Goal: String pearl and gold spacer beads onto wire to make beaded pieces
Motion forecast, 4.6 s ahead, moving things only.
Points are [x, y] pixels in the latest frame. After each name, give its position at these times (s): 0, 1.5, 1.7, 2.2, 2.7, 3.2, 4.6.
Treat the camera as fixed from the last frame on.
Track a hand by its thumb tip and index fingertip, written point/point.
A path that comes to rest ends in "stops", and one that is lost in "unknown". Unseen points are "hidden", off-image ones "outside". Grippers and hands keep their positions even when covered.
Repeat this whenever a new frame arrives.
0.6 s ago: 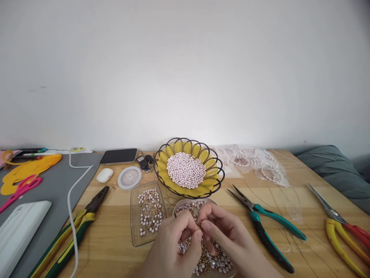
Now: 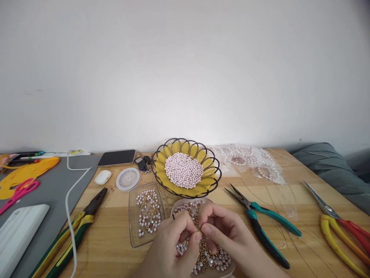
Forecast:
thin beading wire with beads: [200, 229] [192, 217] [192, 217] [198, 222] [206, 232] stops
left hand: [197, 233]/[194, 248] [194, 215]/[190, 222] [194, 216]/[191, 224] [197, 223]/[194, 231] [203, 236]/[202, 243] stops
right hand: [201, 222]/[202, 231] [198, 230]/[198, 241] [200, 230]/[201, 240] [213, 220]/[211, 223] [212, 220]/[213, 218] [210, 221]/[210, 217] [209, 219]/[209, 215]

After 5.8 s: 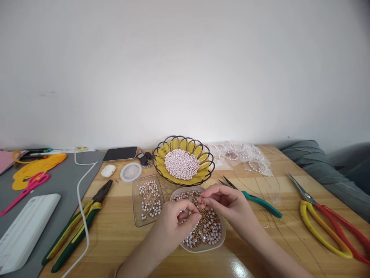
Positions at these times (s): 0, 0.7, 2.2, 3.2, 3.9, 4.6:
thin beading wire with beads: [200, 212] [198, 207] [188, 199] [197, 210] [195, 214] [196, 214]
left hand: [197, 215]/[196, 222] [194, 208]/[193, 216] [185, 198]/[186, 205] [196, 211]/[195, 219] [196, 216]/[188, 225] [196, 217]/[188, 226]
right hand: [202, 201]/[202, 199] [202, 203]/[204, 203] [201, 214]/[200, 213] [197, 208]/[199, 213] [196, 212]/[197, 217] [196, 210]/[198, 218]

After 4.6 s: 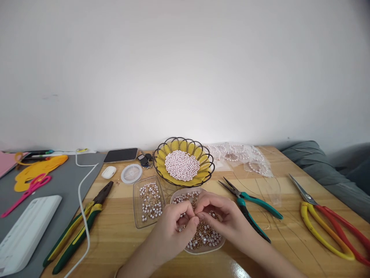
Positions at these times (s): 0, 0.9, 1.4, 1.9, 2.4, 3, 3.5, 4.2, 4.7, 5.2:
thin beading wire with beads: [196, 215] [197, 216] [199, 218] [201, 221] [200, 221] [198, 218] [197, 217] [198, 218] [201, 221] [201, 221]
left hand: [196, 218]/[188, 227] [196, 220]/[190, 230] [195, 222]/[192, 233] [201, 222]/[196, 235] [200, 223]/[194, 234] [198, 221]/[190, 232] [196, 220]/[190, 230] [198, 220]/[190, 230] [202, 224]/[191, 232] [204, 226]/[192, 235]
right hand: [196, 211]/[198, 220] [199, 212]/[203, 222] [199, 215]/[203, 224] [202, 216]/[202, 223] [200, 220]/[202, 225] [198, 214]/[200, 221] [197, 213]/[199, 221] [198, 213]/[200, 219] [200, 211]/[202, 220] [200, 217]/[202, 222]

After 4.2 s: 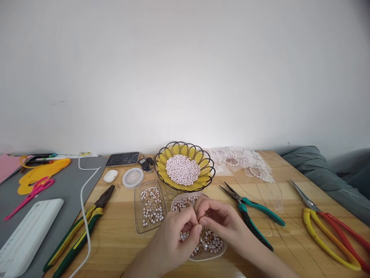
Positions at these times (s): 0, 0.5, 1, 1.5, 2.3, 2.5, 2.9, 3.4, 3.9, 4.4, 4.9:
thin beading wire with beads: [199, 223] [203, 226] [202, 227] [201, 225] [198, 218] [199, 217] [197, 215] [196, 213] [197, 212] [200, 216] [198, 216]
left hand: [199, 225]/[192, 236] [203, 229]/[193, 238] [205, 231]/[193, 240] [204, 229]/[192, 238] [201, 219]/[192, 232] [201, 219]/[191, 230] [197, 212]/[192, 225] [195, 210]/[193, 221] [195, 212]/[195, 219] [199, 218]/[198, 229] [197, 217]/[194, 236]
right hand: [199, 219]/[202, 224] [201, 216]/[203, 225] [201, 222]/[203, 228] [199, 220]/[203, 226] [198, 213]/[201, 223] [199, 213]/[202, 222] [193, 226]/[195, 224] [195, 217]/[200, 220] [198, 208]/[201, 215] [198, 209]/[202, 216] [200, 208]/[202, 217]

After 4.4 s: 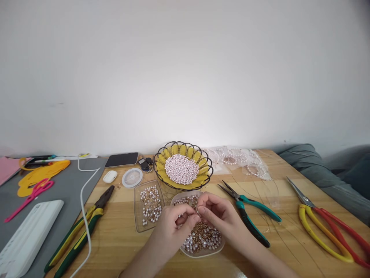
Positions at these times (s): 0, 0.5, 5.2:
thin beading wire with beads: [198, 214] [196, 214] [188, 208]
left hand: [197, 216]/[196, 227] [195, 215]/[193, 233] [184, 215]/[190, 229]

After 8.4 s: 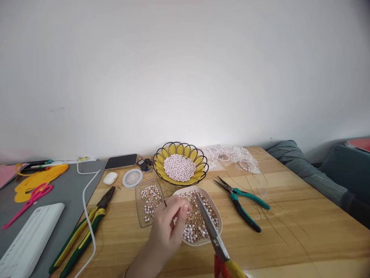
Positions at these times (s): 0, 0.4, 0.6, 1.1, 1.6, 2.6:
thin beading wire with beads: [189, 204] [188, 202] [189, 202] [193, 205] [195, 207] [204, 219]
left hand: [183, 206]/[190, 215] [183, 200]/[189, 216] [185, 201]/[190, 218] [193, 202]/[194, 223] [193, 204]/[197, 227] [203, 214]/[207, 240]

